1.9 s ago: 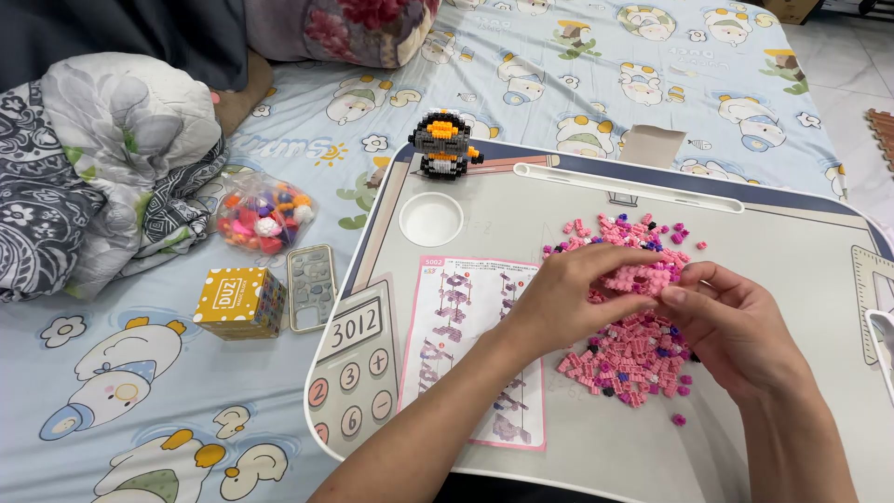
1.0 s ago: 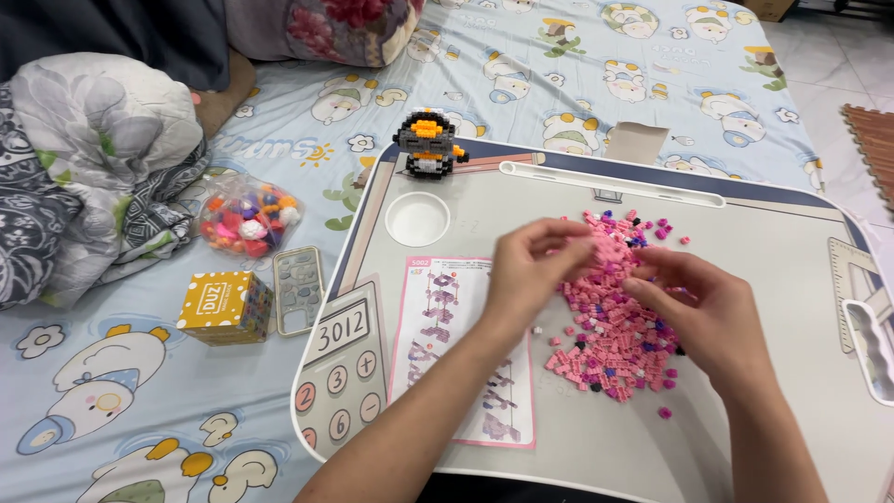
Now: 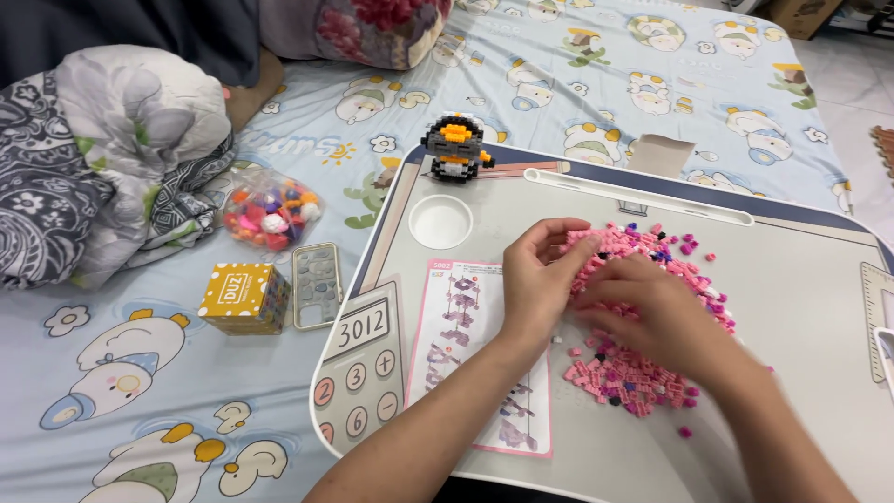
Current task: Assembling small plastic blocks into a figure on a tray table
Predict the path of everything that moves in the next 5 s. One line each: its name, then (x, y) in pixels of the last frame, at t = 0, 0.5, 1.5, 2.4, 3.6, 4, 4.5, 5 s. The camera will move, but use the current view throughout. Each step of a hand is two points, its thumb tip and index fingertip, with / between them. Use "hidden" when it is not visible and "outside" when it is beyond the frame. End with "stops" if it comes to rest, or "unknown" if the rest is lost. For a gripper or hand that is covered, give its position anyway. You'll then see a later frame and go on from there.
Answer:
pink arch-shaped block assembly: (587, 240) (611, 259) (641, 273) (634, 275) (632, 271) (631, 270) (635, 266) (642, 267)
left hand: (597, 235)/(590, 230) (630, 261)/(630, 244) (659, 287)/(651, 273) (647, 285)/(639, 276) (646, 282)/(636, 274) (643, 280)/(635, 273) (647, 276)/(635, 267) (638, 262)/(637, 266)
right hand: (584, 319)/(576, 312) (643, 248)/(633, 229) (645, 262)/(637, 249) (643, 267)/(635, 260) (637, 263)/(627, 259) (635, 261)/(628, 254) (638, 256)/(629, 251) (652, 286)/(647, 262)

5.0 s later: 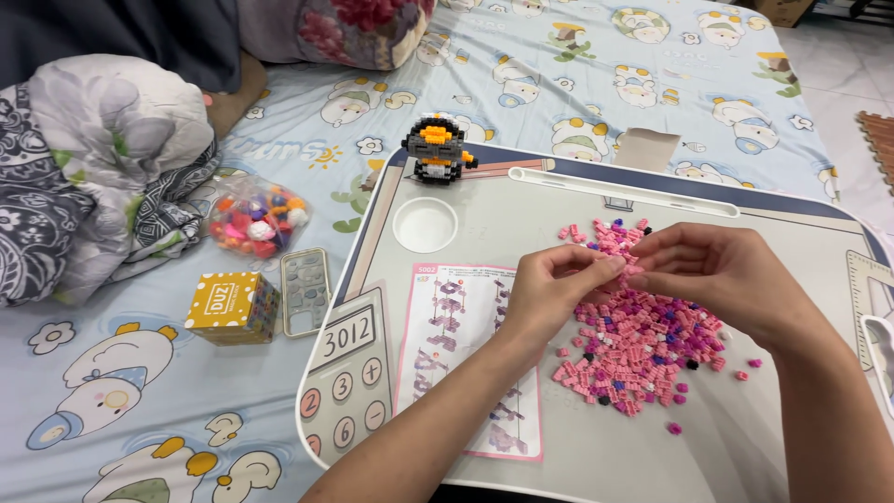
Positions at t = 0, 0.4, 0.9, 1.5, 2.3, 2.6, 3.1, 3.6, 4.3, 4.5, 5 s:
pink arch-shaped block assembly: (624, 265) (620, 265) (556, 232) (596, 253) (612, 257) (612, 257) (612, 259) (609, 258) (623, 273) (626, 265) (617, 269)
left hand: (619, 262)/(619, 265) (618, 264)/(614, 262) (552, 213)/(555, 224) (595, 239)/(592, 247) (619, 268)/(618, 261) (620, 267)/(616, 261) (616, 268)/(615, 263) (616, 269)/(615, 263) (626, 261)/(616, 268) (625, 258)/(614, 267) (634, 272)/(628, 271)
right hand: (635, 285)/(629, 260) (631, 284)/(628, 261) (596, 324)/(592, 319) (625, 308)/(611, 283) (634, 253)/(628, 237) (628, 254)/(622, 242) (627, 254)/(622, 242) (624, 257)/(620, 242) (619, 265)/(614, 248) (642, 243)/(620, 234) (630, 284)/(629, 283)

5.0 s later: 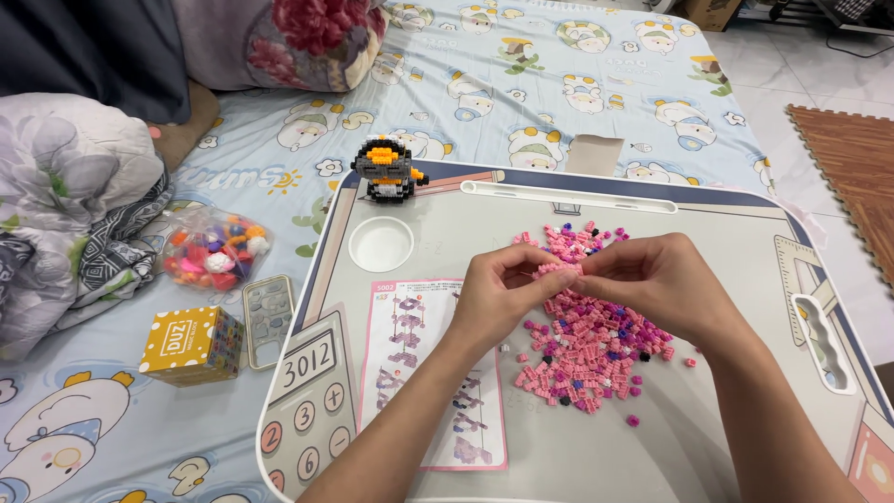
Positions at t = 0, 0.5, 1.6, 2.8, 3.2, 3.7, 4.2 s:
left hand: (572, 273)/(569, 272) (573, 277)/(567, 269) (574, 297)/(568, 275) (565, 269)/(566, 274) (566, 273)/(565, 277) (584, 280)/(580, 281) (564, 267)/(564, 268)
right hand: (573, 284)/(573, 283) (574, 286)/(574, 270) (568, 289)/(565, 272) (579, 257)/(563, 259) (571, 285)/(566, 264) (595, 290)/(584, 259) (574, 298)/(559, 252)

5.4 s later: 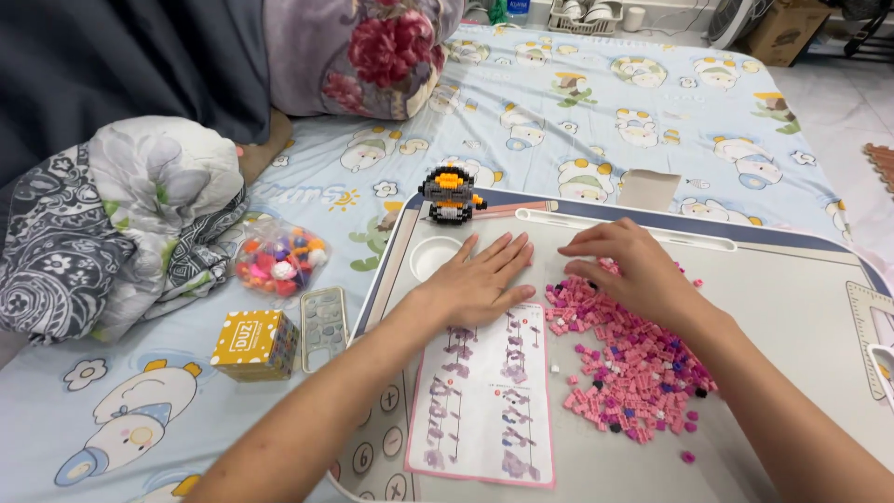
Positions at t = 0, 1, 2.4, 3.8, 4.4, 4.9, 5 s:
small pink block piece: hidden hidden (618, 292) (624, 287) (626, 271) (633, 276) (633, 278)
left hand: (535, 288)/(531, 251) (539, 297)/(547, 286) (618, 304)/(630, 274) (616, 292)/(624, 284) (629, 281)/(633, 264) (630, 289)/(638, 274) (630, 289)/(639, 274)
right hand: (571, 272)/(565, 258) (613, 305)/(603, 295) (625, 302)/(610, 291) (634, 293)/(620, 284) (635, 276)/(626, 269) (642, 283)/(629, 278) (644, 283)/(631, 278)

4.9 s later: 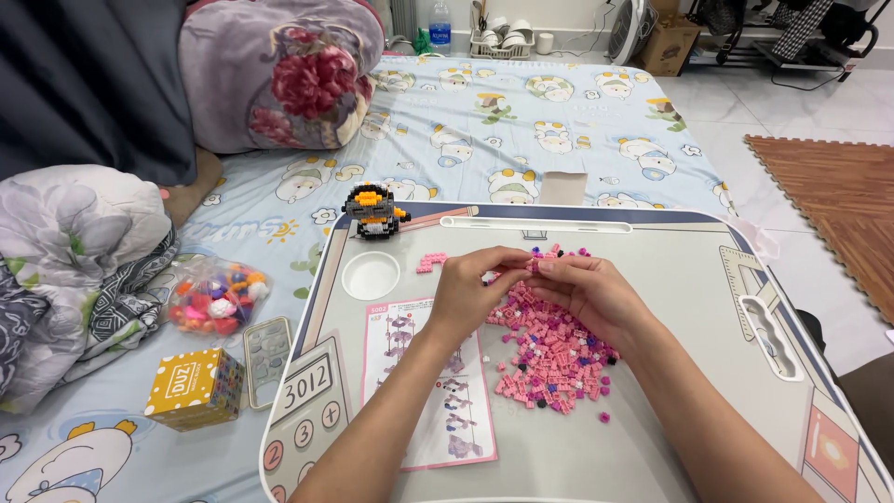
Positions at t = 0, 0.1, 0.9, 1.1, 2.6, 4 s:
small pink block piece: (534, 261) (534, 263) (539, 264) (538, 264) (540, 272) (551, 270)
left hand: (529, 271)/(533, 257) (530, 271)/(534, 257) (535, 270)/(537, 264) (533, 270)/(537, 262) (535, 274)/(537, 264) (546, 281)/(545, 265)
right hand: (544, 266)/(535, 264) (546, 266)/(536, 263) (548, 267)/(544, 264) (550, 266)/(546, 262) (543, 285)/(539, 268) (565, 268)/(559, 261)

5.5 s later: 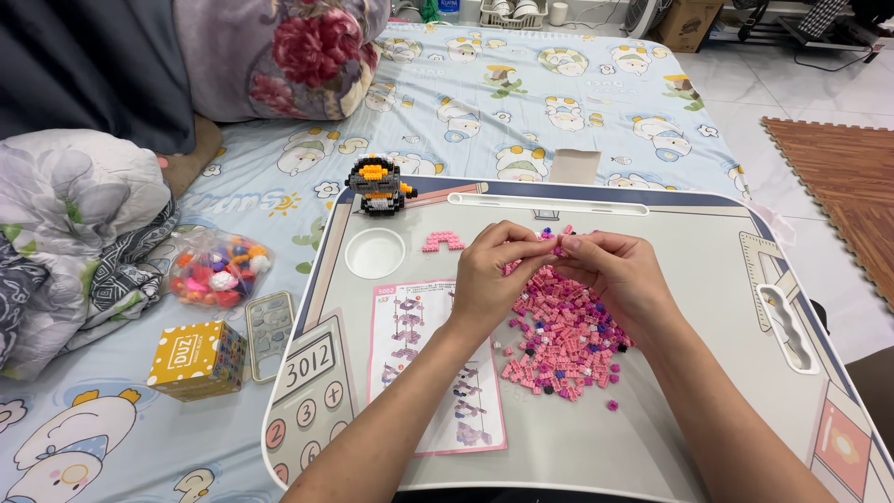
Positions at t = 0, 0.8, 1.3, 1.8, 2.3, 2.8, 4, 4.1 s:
small pink block piece: (557, 246) (559, 247) (559, 246) (559, 247) (563, 253) (565, 262) (509, 231) (500, 225)
left hand: (553, 253)/(556, 240) (552, 252)/(557, 243) (554, 254)/(557, 244) (554, 253)/(557, 243) (559, 259)/(562, 247) (559, 269)/(562, 254) (510, 230)/(505, 218) (506, 231)/(498, 214)
right hand: (564, 241)/(561, 245) (565, 242)/(562, 243) (564, 243)/(563, 243) (566, 244)/(565, 244) (567, 262)/(565, 244) (569, 273)/(570, 253) (499, 308)/(500, 300) (502, 309)/(504, 302)

